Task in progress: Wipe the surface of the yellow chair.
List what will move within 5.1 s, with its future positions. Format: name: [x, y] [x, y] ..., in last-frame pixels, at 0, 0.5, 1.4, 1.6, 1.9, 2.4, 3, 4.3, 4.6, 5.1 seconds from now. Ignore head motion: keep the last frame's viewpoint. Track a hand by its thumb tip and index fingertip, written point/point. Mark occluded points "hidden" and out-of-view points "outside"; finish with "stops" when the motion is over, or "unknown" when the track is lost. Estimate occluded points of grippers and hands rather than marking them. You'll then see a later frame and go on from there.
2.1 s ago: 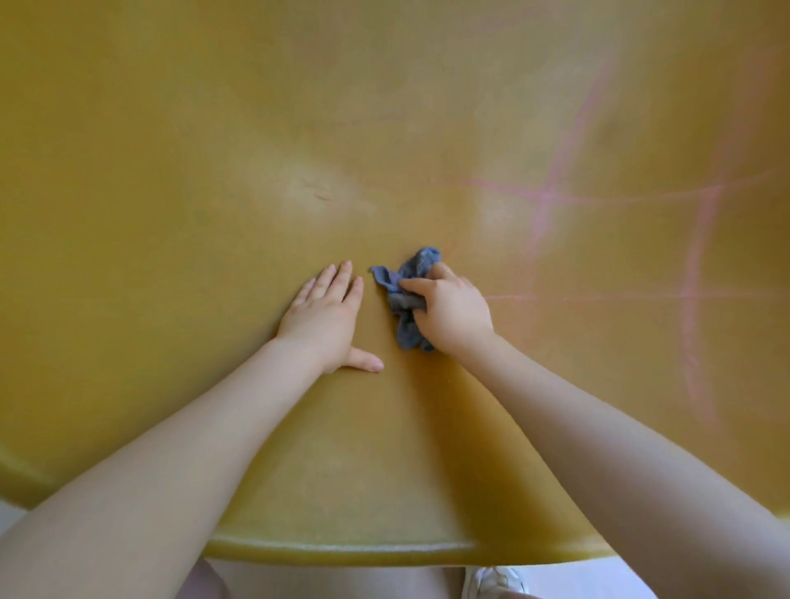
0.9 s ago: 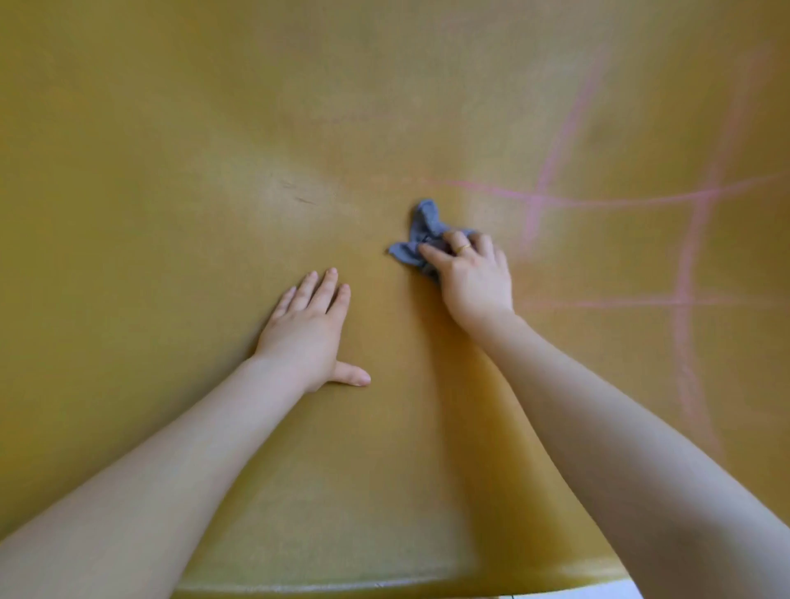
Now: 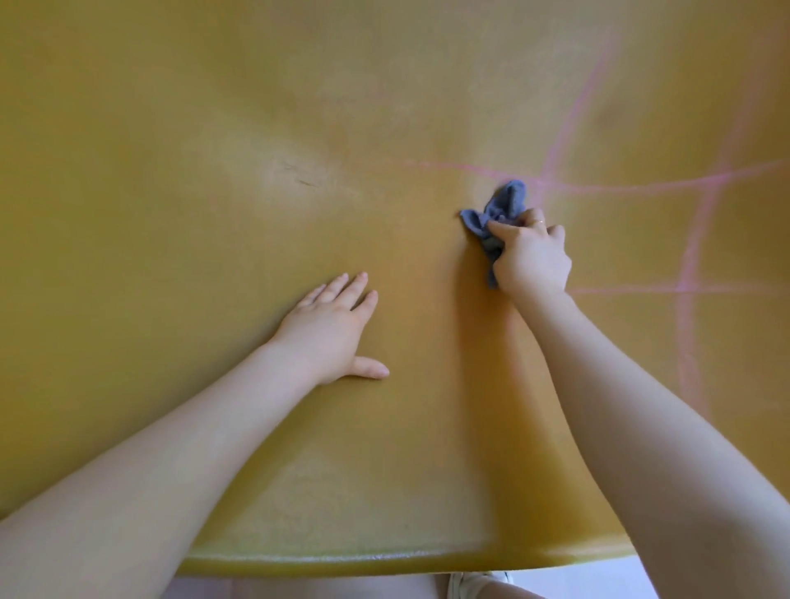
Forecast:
blue-gray cleaning cloth: [496, 225] [504, 290] [523, 315] [465, 401] [584, 351] [419, 465] [451, 471] outside [703, 389] [743, 319]
left hand: [395, 361]/[380, 278] [416, 420]/[405, 305] [414, 422]/[403, 307] [416, 425]/[403, 306] [412, 434]/[415, 349] [393, 492]/[393, 378] [392, 487]/[390, 379] [608, 454]/[548, 336] [685, 452]/[621, 327] [690, 446]/[642, 315]
right hand: [509, 252]/[485, 224] [526, 307]/[496, 281] [536, 340]/[507, 305] [490, 412]/[446, 383] [595, 385]/[570, 337] [440, 509]/[405, 465] [465, 526]/[442, 473] outside [730, 437]/[692, 423] [755, 384]/[734, 377]

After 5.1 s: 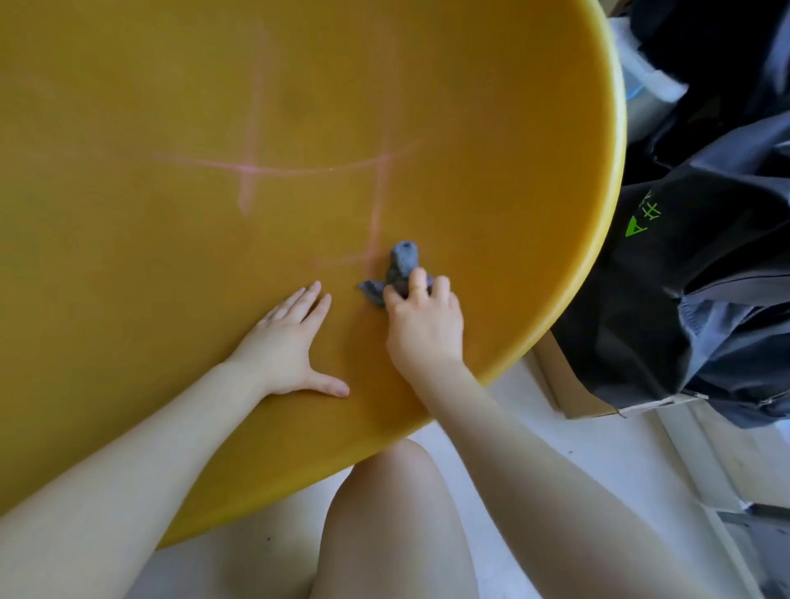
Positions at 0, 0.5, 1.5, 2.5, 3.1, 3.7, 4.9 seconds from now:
blue-gray cleaning cloth: [397, 277] [433, 222] [357, 267] [410, 178] [391, 206] [305, 259] [266, 258]
left hand: [355, 388]/[332, 284] [352, 317]/[349, 230] [348, 309]/[352, 216] [350, 298]/[347, 206] [328, 301]/[323, 208] [253, 313]/[195, 213] [243, 307]/[190, 219]
right hand: [405, 328]/[400, 324] [447, 256]/[436, 247] [353, 295]/[352, 278] [421, 206]/[410, 191] [407, 238]/[392, 217] [324, 283]/[302, 254] [275, 289]/[264, 281]

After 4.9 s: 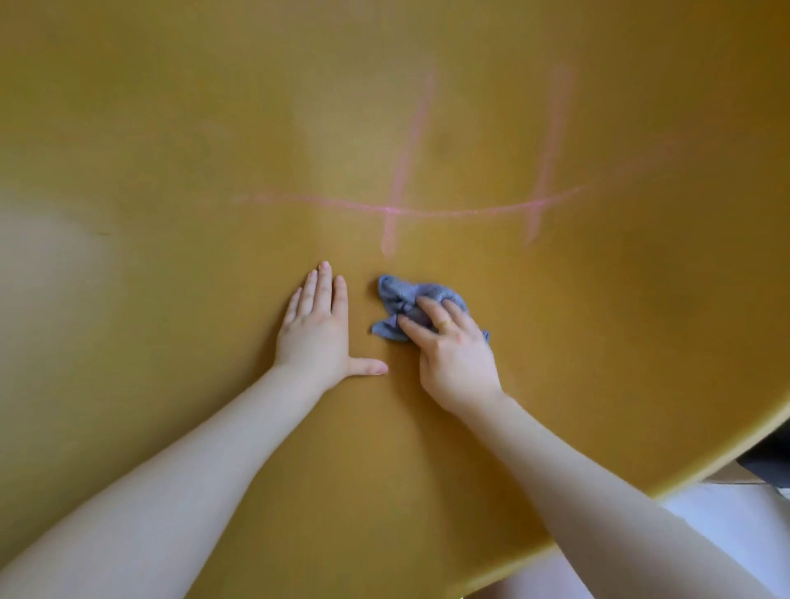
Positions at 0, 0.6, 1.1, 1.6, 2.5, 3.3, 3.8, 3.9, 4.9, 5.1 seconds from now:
blue-gray cleaning cloth: [413, 308] [533, 233] [547, 179] [542, 240] [552, 117] [492, 381] [580, 325] [553, 326] [475, 323] [447, 318]
left hand: [392, 360]/[338, 264] [412, 339]/[359, 249] [493, 293]/[489, 176] [497, 290]/[486, 175] [495, 288]/[486, 174] [467, 373]/[473, 274] [518, 280]/[528, 291] [527, 293]/[537, 307] [454, 267]/[486, 269] [416, 256]/[423, 253]
right hand: [429, 344]/[406, 330] [541, 260]/[517, 241] [557, 209]/[537, 191] [566, 276]/[541, 264] [569, 146]/[536, 125] [515, 406]/[475, 396] [627, 277]/[552, 268] [592, 283]/[525, 271] [481, 309]/[478, 274] [504, 303]/[499, 283]

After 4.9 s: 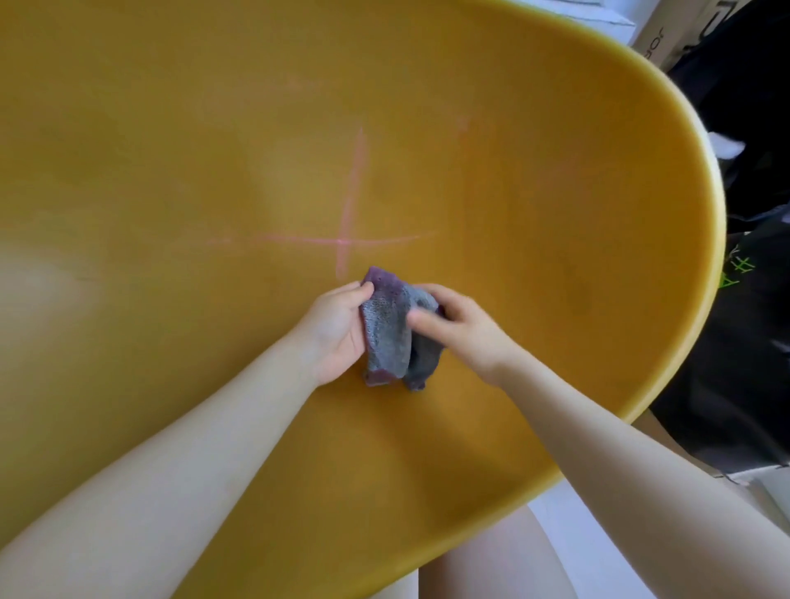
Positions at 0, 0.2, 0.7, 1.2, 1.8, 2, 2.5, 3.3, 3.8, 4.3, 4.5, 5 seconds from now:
blue-gray cleaning cloth: [399, 329] [379, 328] [423, 326] [430, 323] [477, 249] [488, 166] [430, 248] [427, 215] [427, 219] [554, 149] [479, 243] [524, 217]
left hand: [377, 283]/[402, 282] [347, 277]/[357, 275] [376, 292]/[392, 282] [409, 298]/[407, 291] [398, 299]/[380, 252] [383, 310]/[376, 220] [386, 303]/[387, 202] [388, 303]/[389, 201] [387, 303]/[388, 200] [385, 303]/[389, 213] stops
right hand: [401, 316]/[399, 287] [428, 311]/[418, 294] [451, 281]/[435, 288] [449, 271]/[440, 268] [486, 236]/[485, 212] [512, 179]/[499, 163] [442, 263]/[426, 254] [443, 221]/[429, 215] [440, 226]/[424, 207] [569, 162]/[563, 145] [492, 267]/[482, 250] [536, 232]/[524, 211]

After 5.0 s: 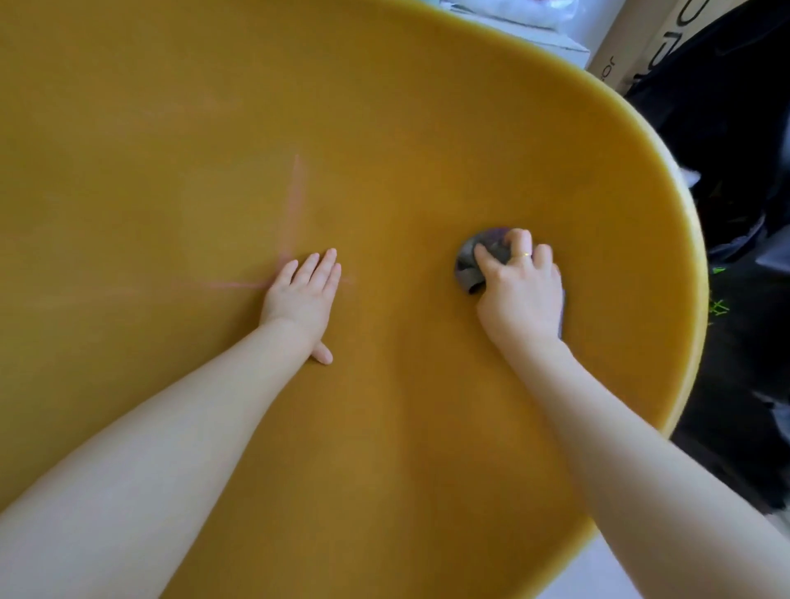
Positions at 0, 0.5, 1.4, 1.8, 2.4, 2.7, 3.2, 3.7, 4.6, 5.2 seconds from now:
blue-gray cleaning cloth: [486, 258] [384, 350] [336, 263] [290, 299] [184, 364] [304, 256] [183, 293] [197, 254] [257, 180] [69, 148]
left hand: [332, 356]/[335, 254] [284, 386]/[251, 290] [228, 406]/[190, 299] [228, 407]/[187, 299] [132, 419]/[89, 297] [138, 413]/[74, 286] [139, 414]/[72, 288] [143, 354]/[92, 222] [150, 348]/[110, 212] [148, 340]/[104, 212]
right hand: [500, 275]/[486, 251] [400, 347]/[367, 326] [347, 285]/[340, 246] [305, 307]/[280, 280] [160, 395]/[172, 365] [314, 274]/[299, 248] [195, 302]/[166, 279] [215, 278]/[186, 249] [262, 188]/[250, 180] [98, 170]/[66, 151]

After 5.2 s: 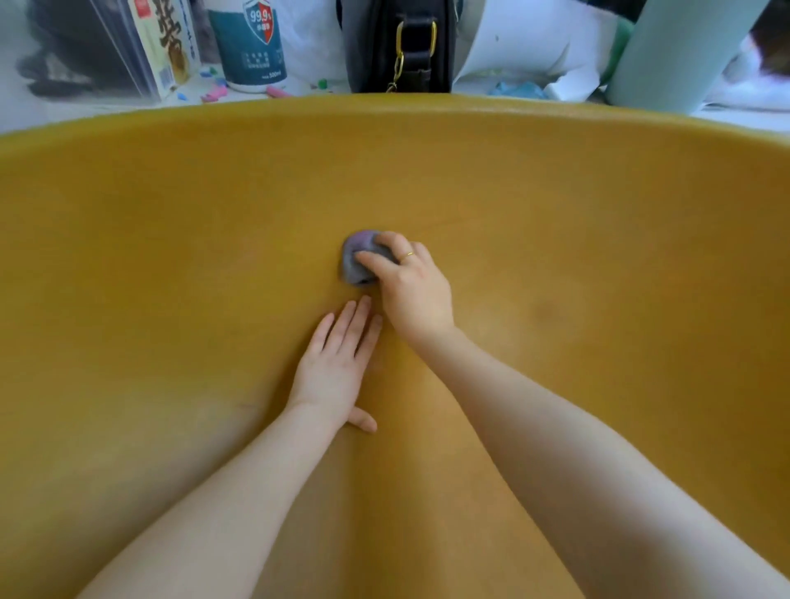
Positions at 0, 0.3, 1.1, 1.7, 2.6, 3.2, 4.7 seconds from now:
blue-gray cleaning cloth: [368, 257] [454, 207] [344, 332] [473, 245] [382, 330] [326, 327] [309, 433]
left hand: [384, 413]/[373, 303] [310, 427]/[277, 294] [291, 432]/[235, 313] [304, 446]/[253, 329] [340, 454]/[298, 343] [242, 497]/[156, 377] [241, 496]/[155, 379]
right hand: [384, 274]/[364, 258] [478, 239]/[470, 205] [358, 340]/[337, 332] [486, 263]/[469, 243] [400, 355]/[376, 325] [346, 343]/[320, 325] [340, 437]/[306, 419]

